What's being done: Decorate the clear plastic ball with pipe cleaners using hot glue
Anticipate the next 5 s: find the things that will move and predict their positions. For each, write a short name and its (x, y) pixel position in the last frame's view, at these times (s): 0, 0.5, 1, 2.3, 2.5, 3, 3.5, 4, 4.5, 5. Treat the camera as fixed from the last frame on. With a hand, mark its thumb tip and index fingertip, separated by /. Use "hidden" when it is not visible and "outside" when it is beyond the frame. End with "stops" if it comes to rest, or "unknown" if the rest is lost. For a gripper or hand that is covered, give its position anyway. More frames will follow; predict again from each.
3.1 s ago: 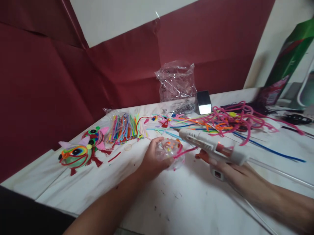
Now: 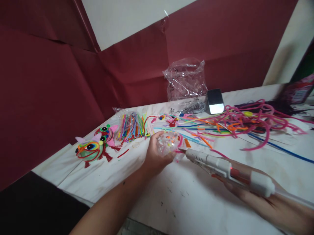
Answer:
white hot glue gun: (228, 172) (229, 171) (229, 171) (227, 171) (226, 171) (228, 167) (229, 166) (231, 162) (229, 166) (230, 167)
pink pipe cleaner: (211, 150) (213, 150) (213, 151) (214, 151) (214, 151) (181, 152) (181, 151) (186, 154) (181, 151) (182, 152)

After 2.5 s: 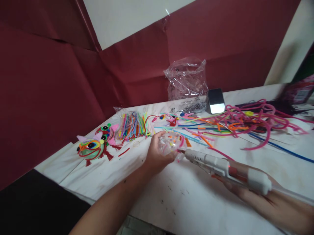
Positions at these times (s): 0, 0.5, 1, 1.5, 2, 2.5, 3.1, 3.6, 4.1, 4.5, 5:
white hot glue gun: (226, 170) (228, 165) (229, 165) (231, 161) (229, 165) (230, 165) (230, 166) (228, 167) stops
pink pipe cleaner: (214, 149) (182, 151) (181, 150) (186, 152) (181, 150) (182, 151) (182, 151) (210, 148) (212, 148) stops
right hand: (233, 184)/(234, 188) (234, 180)/(233, 182) (236, 175)/(228, 174) (237, 171)/(223, 167) (236, 178)/(225, 176) (237, 176)/(230, 176) (235, 178)/(224, 178) (235, 178)/(223, 171) unknown

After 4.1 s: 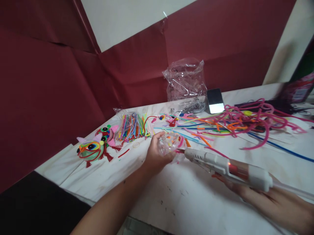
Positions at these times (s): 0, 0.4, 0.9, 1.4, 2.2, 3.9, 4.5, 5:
pink pipe cleaner: (210, 148) (211, 148) (212, 149) (212, 149) (181, 152) (213, 147) (216, 147) (216, 146)

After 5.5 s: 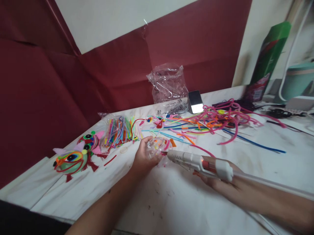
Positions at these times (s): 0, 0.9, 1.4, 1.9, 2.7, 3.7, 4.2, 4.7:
clear plastic ball: (158, 150) (156, 150) (154, 149) (158, 152) (164, 157) (163, 158) stops
white hot glue gun: (200, 163) (225, 150) (248, 135) (247, 139) (246, 149) stops
pink pipe cleaner: (197, 146) (177, 150) (174, 138) (184, 150) (173, 155) (170, 158) stops
left hand: (170, 153)/(159, 137) (163, 151)/(155, 136) (158, 146)/(152, 135) (166, 155)/(158, 138) (173, 164)/(166, 142) (164, 150)/(166, 140) (171, 158)/(166, 143) (165, 150)/(166, 143)
right hand: (212, 176)/(199, 174) (222, 156)/(209, 151) (269, 145)/(272, 148) (236, 162)/(231, 154) (181, 155)/(185, 161) (180, 155)/(184, 160) (180, 156)/(184, 158) (178, 157)/(182, 159)

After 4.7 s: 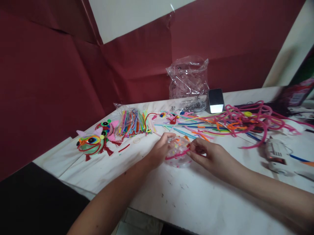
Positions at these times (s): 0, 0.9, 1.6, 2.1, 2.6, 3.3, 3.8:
left hand: (182, 143)/(182, 136) (190, 155)/(185, 134) (188, 155)/(183, 135) (191, 156)/(184, 136) (191, 156)/(184, 138) (186, 154)/(182, 137) (187, 156)/(184, 138)

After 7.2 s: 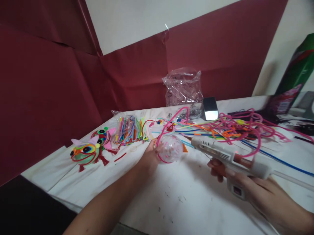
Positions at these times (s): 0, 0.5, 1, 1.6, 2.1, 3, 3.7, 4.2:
white hot glue gun: (231, 159) (235, 157) (234, 159) (230, 164) (223, 170) (217, 175) (218, 175) hidden
pink pipe cleaner: (172, 119) (168, 114) (169, 115) (176, 125) (192, 149) (197, 152) (199, 152) (201, 156)
left hand: (173, 143)/(169, 136) (170, 142)/(177, 140) (171, 142)/(177, 141) (177, 148)/(170, 139) (184, 158)/(172, 137) stops
right hand: (233, 167)/(219, 169) (234, 163)/(220, 167) (233, 167)/(226, 177) (230, 174)/(215, 170) (227, 181)/(214, 175) (225, 183)/(232, 192) (225, 187)/(227, 193) unknown

